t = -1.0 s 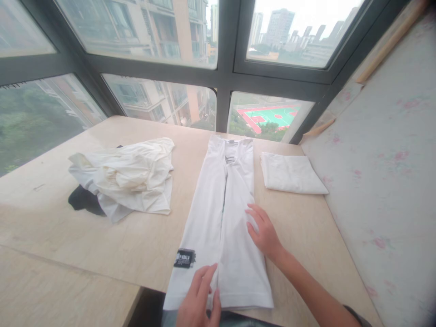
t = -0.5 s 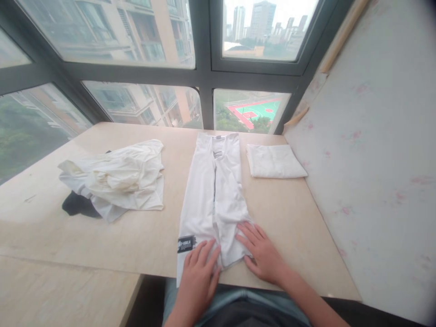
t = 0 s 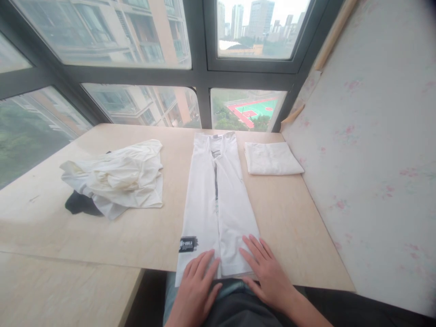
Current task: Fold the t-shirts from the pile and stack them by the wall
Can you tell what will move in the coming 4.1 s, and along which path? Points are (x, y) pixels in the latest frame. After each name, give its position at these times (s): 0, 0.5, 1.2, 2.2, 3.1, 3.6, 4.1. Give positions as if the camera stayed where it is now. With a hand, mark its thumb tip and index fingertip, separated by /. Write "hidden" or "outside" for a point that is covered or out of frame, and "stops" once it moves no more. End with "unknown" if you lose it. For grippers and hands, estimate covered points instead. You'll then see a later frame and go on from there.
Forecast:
white t-shirt with black patch: (217, 204) (218, 205) (219, 207) (221, 229) (218, 205) (216, 202) (218, 206)
left hand: (214, 280)/(220, 261) (194, 277)/(207, 264) (188, 288)/(203, 280) (179, 277)/(187, 272) (190, 198)/(187, 187) (215, 213)/(216, 196) unknown
right hand: (248, 276)/(239, 251) (256, 279)/(246, 273) (242, 288)/(229, 287) (278, 268)/(267, 272) (248, 189)/(246, 181) (223, 207)/(216, 196) (225, 212)/(219, 198)

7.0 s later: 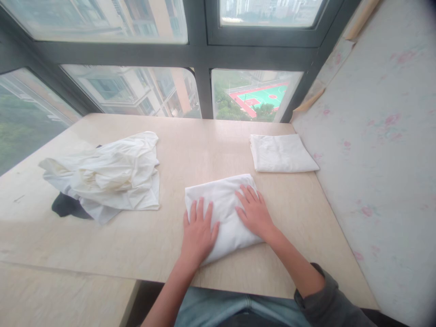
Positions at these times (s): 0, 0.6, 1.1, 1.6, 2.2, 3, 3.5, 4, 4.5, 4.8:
white t-shirt with black patch: (225, 216) (249, 240) (247, 241) (250, 235) (288, 143) (277, 150) (282, 153) stops
cream STAY ACTIVE t-shirt: (114, 171) (114, 171) (114, 171) (114, 171) (114, 171) (114, 171) (114, 171) (162, 188) (210, 205) (223, 218)
left hand: (216, 222)/(211, 203) (210, 237)/(200, 221) (215, 240)/(211, 241) (219, 232)/(208, 217) (257, 144)/(253, 131) (253, 156)/(249, 147) (210, 173)/(209, 170) unknown
right hand: (239, 207)/(236, 193) (290, 235)/(293, 224) (283, 237)/(285, 242) (293, 237)/(285, 222) (328, 138)/(324, 127) (308, 157)/(303, 153) (247, 201)/(243, 186) (240, 212)/(232, 202) (249, 209)/(245, 201) (248, 236)/(242, 224)

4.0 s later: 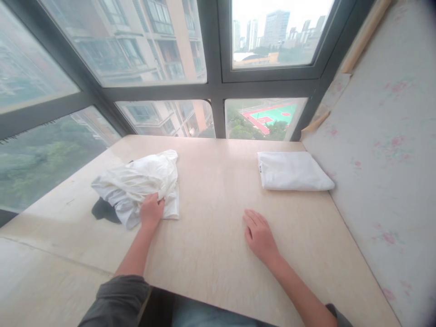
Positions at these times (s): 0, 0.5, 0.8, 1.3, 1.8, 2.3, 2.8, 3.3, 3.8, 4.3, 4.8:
cream STAY ACTIVE t-shirt: (181, 197) (218, 221) (230, 236) (232, 263) (246, 290) (237, 293) (238, 290) (238, 292) (235, 295) (255, 279) (255, 276)
right hand: (249, 227)/(242, 217) (258, 224)/(254, 217) (257, 253)/(250, 240) (219, 316)/(211, 306) (244, 227)/(240, 229) (252, 217)/(253, 218) (261, 233)/(250, 220) (258, 223)/(250, 218) (244, 246)/(230, 241) (211, 282)/(210, 271) (192, 312)/(196, 304)

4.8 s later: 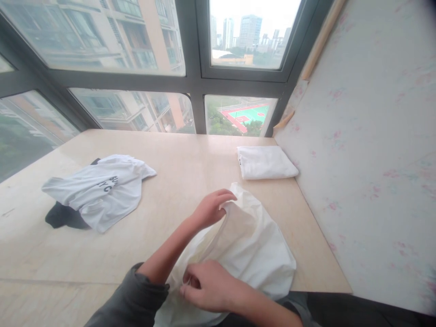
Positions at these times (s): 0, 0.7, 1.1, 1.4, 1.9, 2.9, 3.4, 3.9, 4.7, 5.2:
cream STAY ACTIVE t-shirt: (238, 253) (216, 248) (217, 258) (216, 249) (203, 217) (205, 226) (207, 232) (211, 216) (211, 211) (213, 213)
left hand: (220, 207)/(236, 202) (156, 209)/(158, 216) (173, 222)/(172, 222) (169, 203)/(172, 204) (83, 115)/(69, 138) unknown
right hand: (181, 296)/(185, 290) (268, 183)/(265, 175) (261, 216)/(260, 214) (274, 190)/(269, 191) (269, 146)/(277, 154) unknown

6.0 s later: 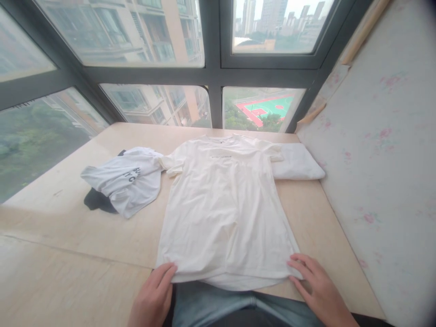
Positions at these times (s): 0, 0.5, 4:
left hand: (166, 283)/(176, 270) (132, 275)/(138, 269) (141, 209)/(141, 210)
right hand: (295, 277)/(288, 267) (314, 253)/(312, 253) (343, 184)/(341, 189)

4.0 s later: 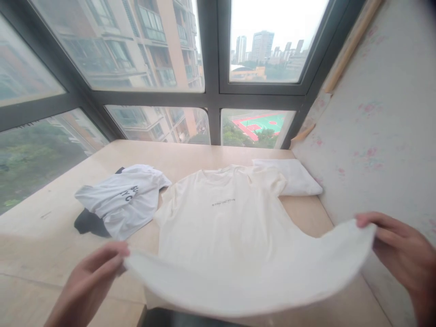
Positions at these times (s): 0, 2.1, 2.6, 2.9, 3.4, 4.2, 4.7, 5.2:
cream STAY ACTIVE t-shirt: (232, 236) (233, 223) (231, 222) (232, 221) (232, 216) stops
left hand: (140, 231)/(139, 233) (155, 313)/outside (170, 216)/(170, 210) (172, 185)/(169, 182) (174, 167)/(169, 169) (172, 166)/(170, 167) (190, 173)/(188, 166) (187, 192)/(183, 181)
right hand: (342, 203)/(341, 208) (330, 278)/(327, 276) (244, 256)/(238, 240) (229, 260)/(222, 241) stops

